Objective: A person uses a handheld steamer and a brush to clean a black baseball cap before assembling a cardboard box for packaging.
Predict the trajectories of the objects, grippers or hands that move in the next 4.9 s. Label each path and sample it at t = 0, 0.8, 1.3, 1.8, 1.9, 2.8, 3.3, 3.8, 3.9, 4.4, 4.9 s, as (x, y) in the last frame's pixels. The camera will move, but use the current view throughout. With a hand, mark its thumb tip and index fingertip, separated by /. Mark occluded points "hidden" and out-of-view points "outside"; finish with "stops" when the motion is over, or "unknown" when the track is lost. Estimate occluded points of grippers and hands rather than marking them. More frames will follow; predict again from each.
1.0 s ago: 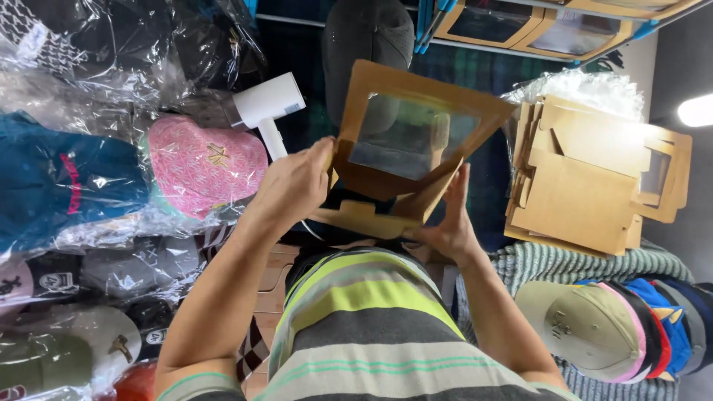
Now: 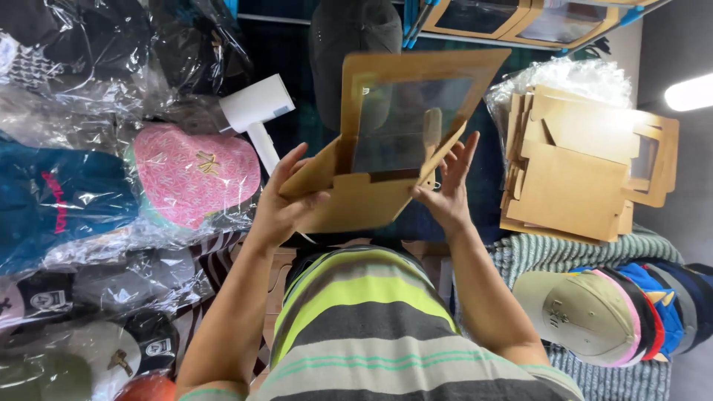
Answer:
brown cardboard box with clear window: (390, 150) (376, 159) (413, 201) (424, 216) (440, 237) (387, 238) (385, 225) (378, 194) (379, 192) (383, 189) (375, 177)
left hand: (324, 199)/(300, 146) (394, 257)/(381, 195) (324, 201)/(326, 189) (305, 197)/(306, 178) (321, 200)/(326, 177) (317, 201)/(336, 183) (323, 174)/(332, 179) (324, 145)/(321, 144) (322, 149)/(320, 150) (314, 140)/(311, 144) (350, 160)/(343, 130)
right hand: (403, 189)/(478, 134) (417, 263)/(445, 173) (463, 247)/(519, 178) (532, 169)/(509, 159) (525, 173)/(496, 157) (408, 186)/(405, 186) (399, 177)/(403, 162) (398, 132)/(407, 128) (411, 115)/(416, 120) (436, 178)/(438, 145) (442, 122)/(435, 121)

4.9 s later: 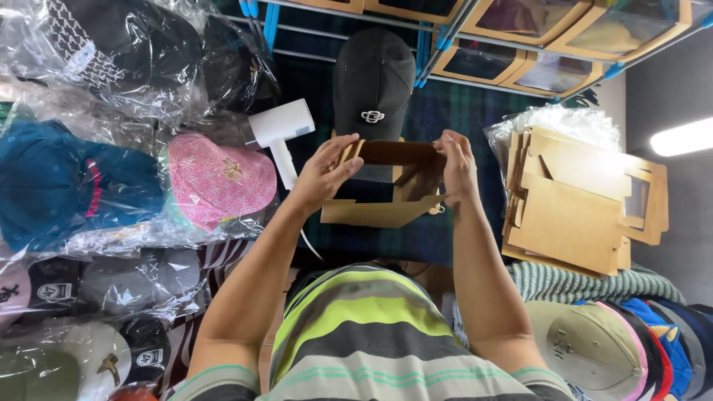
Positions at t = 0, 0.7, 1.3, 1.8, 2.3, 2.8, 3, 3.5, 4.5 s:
left hand: (363, 163)/(358, 137) (348, 145)/(337, 122) (348, 161)/(339, 142) (346, 157)/(343, 136) (325, 164)/(334, 163) (333, 178)/(331, 153) (332, 184)/(337, 148) (339, 185)/(339, 147) (339, 185)/(335, 147)
right hand: (446, 135)/(440, 136) (410, 176)/(410, 159) (410, 169)/(418, 125) (416, 219)/(409, 195) (418, 203)/(422, 180) (413, 192)/(419, 169) (413, 196)/(419, 169) (411, 186)/(419, 159) (407, 186)/(430, 151)

